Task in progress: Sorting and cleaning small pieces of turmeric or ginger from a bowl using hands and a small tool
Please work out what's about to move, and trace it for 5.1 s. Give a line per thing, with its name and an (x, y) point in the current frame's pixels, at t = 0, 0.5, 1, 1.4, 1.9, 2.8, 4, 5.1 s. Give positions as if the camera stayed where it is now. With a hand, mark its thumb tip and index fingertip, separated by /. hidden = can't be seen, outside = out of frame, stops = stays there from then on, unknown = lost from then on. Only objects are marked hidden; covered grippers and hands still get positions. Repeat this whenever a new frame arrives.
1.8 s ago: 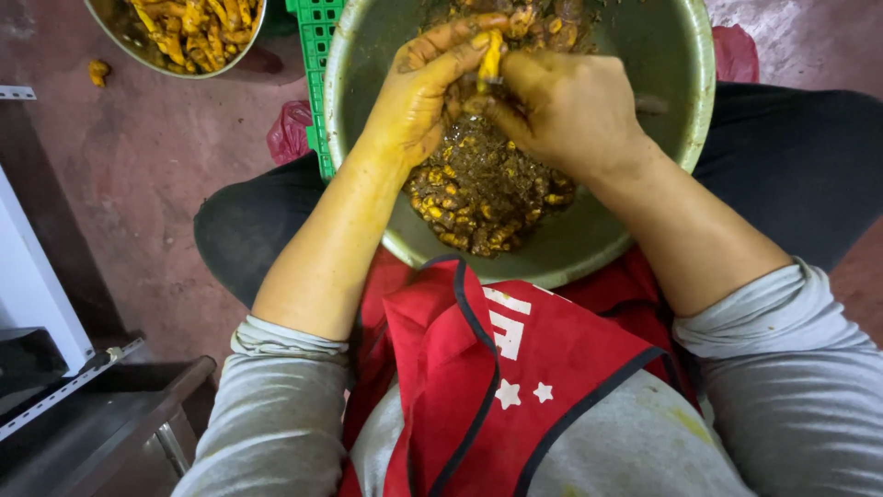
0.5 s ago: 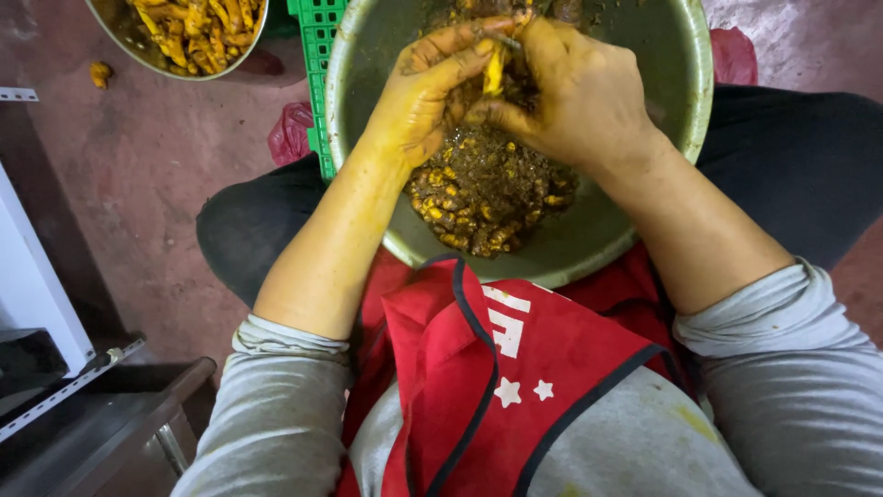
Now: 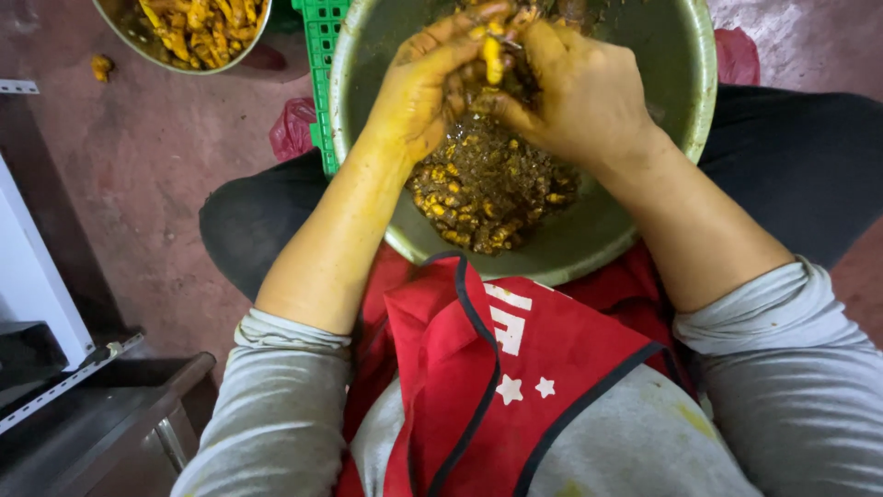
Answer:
small yellow turmeric root: (493, 57) (495, 56) (495, 47) (490, 59) (484, 53) (496, 51) (479, 40) (491, 41)
small paring knife: (510, 43) (510, 64) (497, 79) (514, 28) (504, 60) (490, 63) (524, 10) (497, 57)
left hand: (484, 42)/(501, 8) (491, 50)/(503, 11) (491, 42)/(505, 8) (492, 48)/(504, 10) (485, 40)/(491, 8) (495, 79)/(494, 24) (486, 60)/(479, 10) (491, 61)/(484, 25)
right hand: (483, 97)/(522, 45) (489, 98)/(531, 72) (487, 93)/(520, 63) (486, 95)/(539, 46) (482, 101)/(517, 64) (496, 76)/(518, 72) (527, 34)/(553, 34) (504, 78)/(527, 76)

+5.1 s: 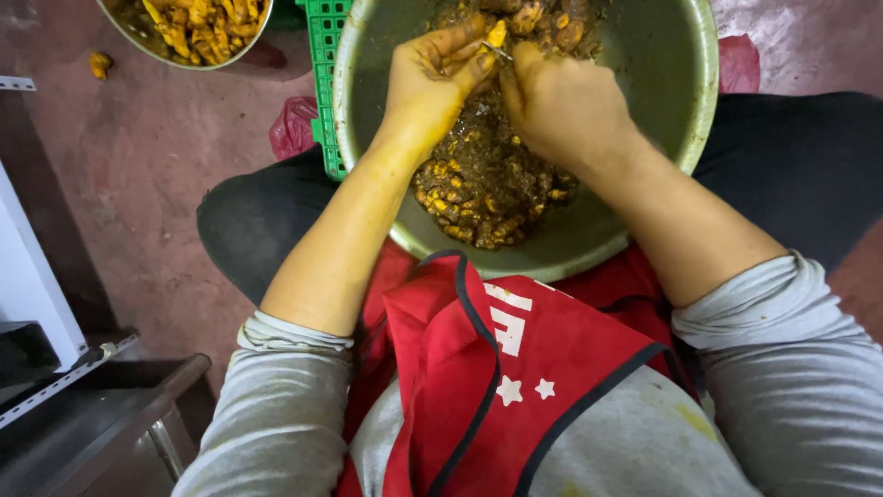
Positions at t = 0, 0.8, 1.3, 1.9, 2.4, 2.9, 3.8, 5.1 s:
small paring knife: (499, 54) (515, 48) (538, 8) (510, 32) (500, 32) hidden hidden hidden
right hand: (507, 74)/(530, 73) (516, 65)/(543, 67) (530, 26)/(534, 26) (514, 47)/(510, 3) (512, 48)/(512, 11) (524, 28)/(518, 27) (511, 39)/(508, 12) (521, 29)/(501, 32)

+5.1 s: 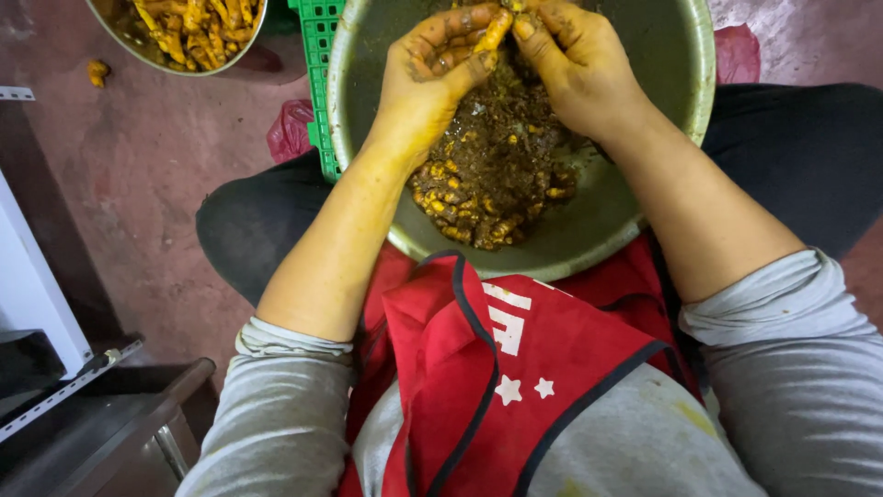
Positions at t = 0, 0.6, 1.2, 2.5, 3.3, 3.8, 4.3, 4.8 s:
small yellow turmeric root: (494, 32) (489, 35) (488, 39) (487, 43) (482, 47) (481, 39) (481, 48) (475, 51)
left hand: (499, 59)/(491, 12) (497, 55)/(487, 23) (496, 54)/(483, 23) (489, 59)/(464, 44) (490, 60)/(479, 53) (482, 58)/(458, 35) (485, 62)/(458, 50) (474, 69)/(457, 66)
right hand: (515, 27)/(495, 30) (505, 46)/(498, 13) (507, 44)/(495, 16) (511, 36)/(501, 37) (507, 45)/(497, 14) (496, 56)/(494, 19) (506, 41)/(504, 14) (498, 46)/(487, 28)

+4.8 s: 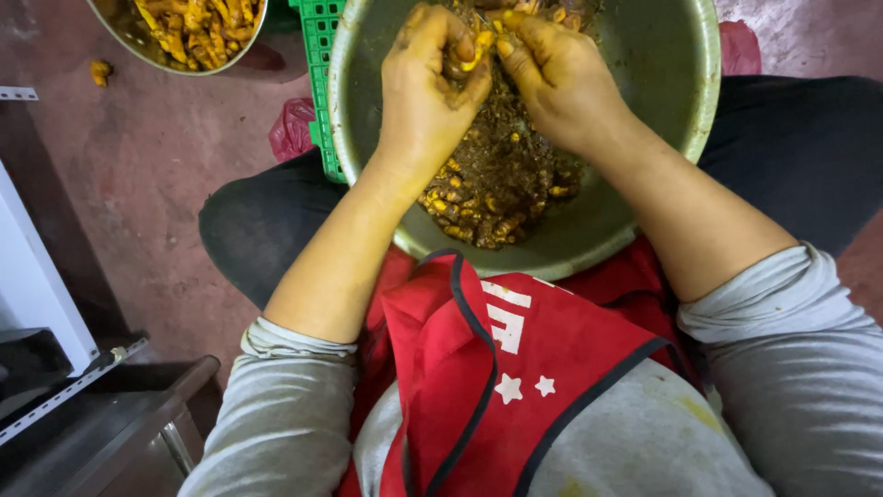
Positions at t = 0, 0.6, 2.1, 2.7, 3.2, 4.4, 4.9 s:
small yellow turmeric root: (477, 48) (473, 31) (488, 58) (486, 56) (489, 53) (490, 55) (449, 22)
small paring knife: hidden hidden (505, 42) (495, 76) (505, 56) (503, 44) (494, 89)
left hand: (476, 66)/(459, 63) (463, 20)/outside (484, 37)/(495, 14) (485, 38)/(493, 14) (483, 38)/(492, 11) (488, 44)/(497, 13) (428, 3)/outside
right hand: (501, 43)/(490, 24) (512, 47)/(515, 70) (483, 97)/(516, 36) (489, 97)/(523, 69) (488, 96)/(521, 62) (484, 97)/(522, 38) (491, 112)/(527, 92)

